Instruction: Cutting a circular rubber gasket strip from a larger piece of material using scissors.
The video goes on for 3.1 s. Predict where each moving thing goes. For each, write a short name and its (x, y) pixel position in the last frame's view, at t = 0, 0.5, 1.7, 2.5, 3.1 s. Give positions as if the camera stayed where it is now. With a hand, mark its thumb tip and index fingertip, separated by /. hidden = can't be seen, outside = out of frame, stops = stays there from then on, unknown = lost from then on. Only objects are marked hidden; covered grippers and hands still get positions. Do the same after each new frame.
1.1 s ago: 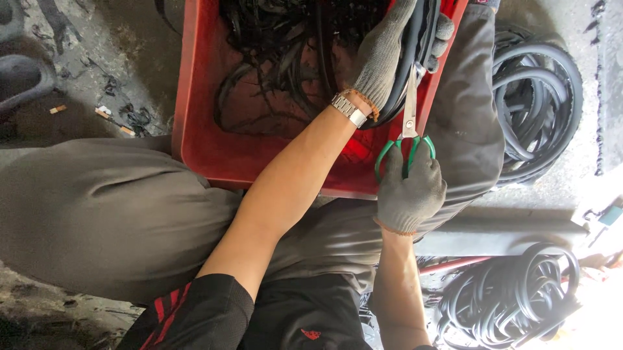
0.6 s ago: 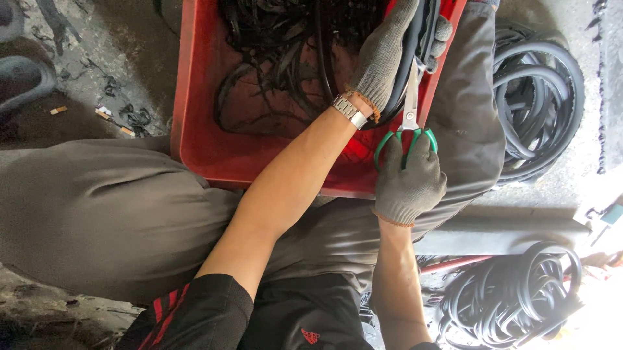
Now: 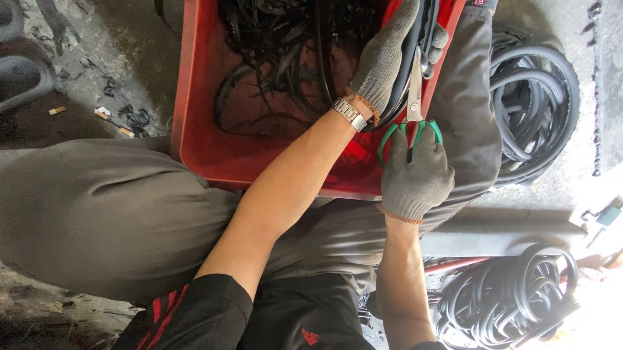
left hand: (416, 4)/(436, 30) (412, 6)/(437, 25) outside/(419, 8) outside/(427, 21) outside/(429, 15)

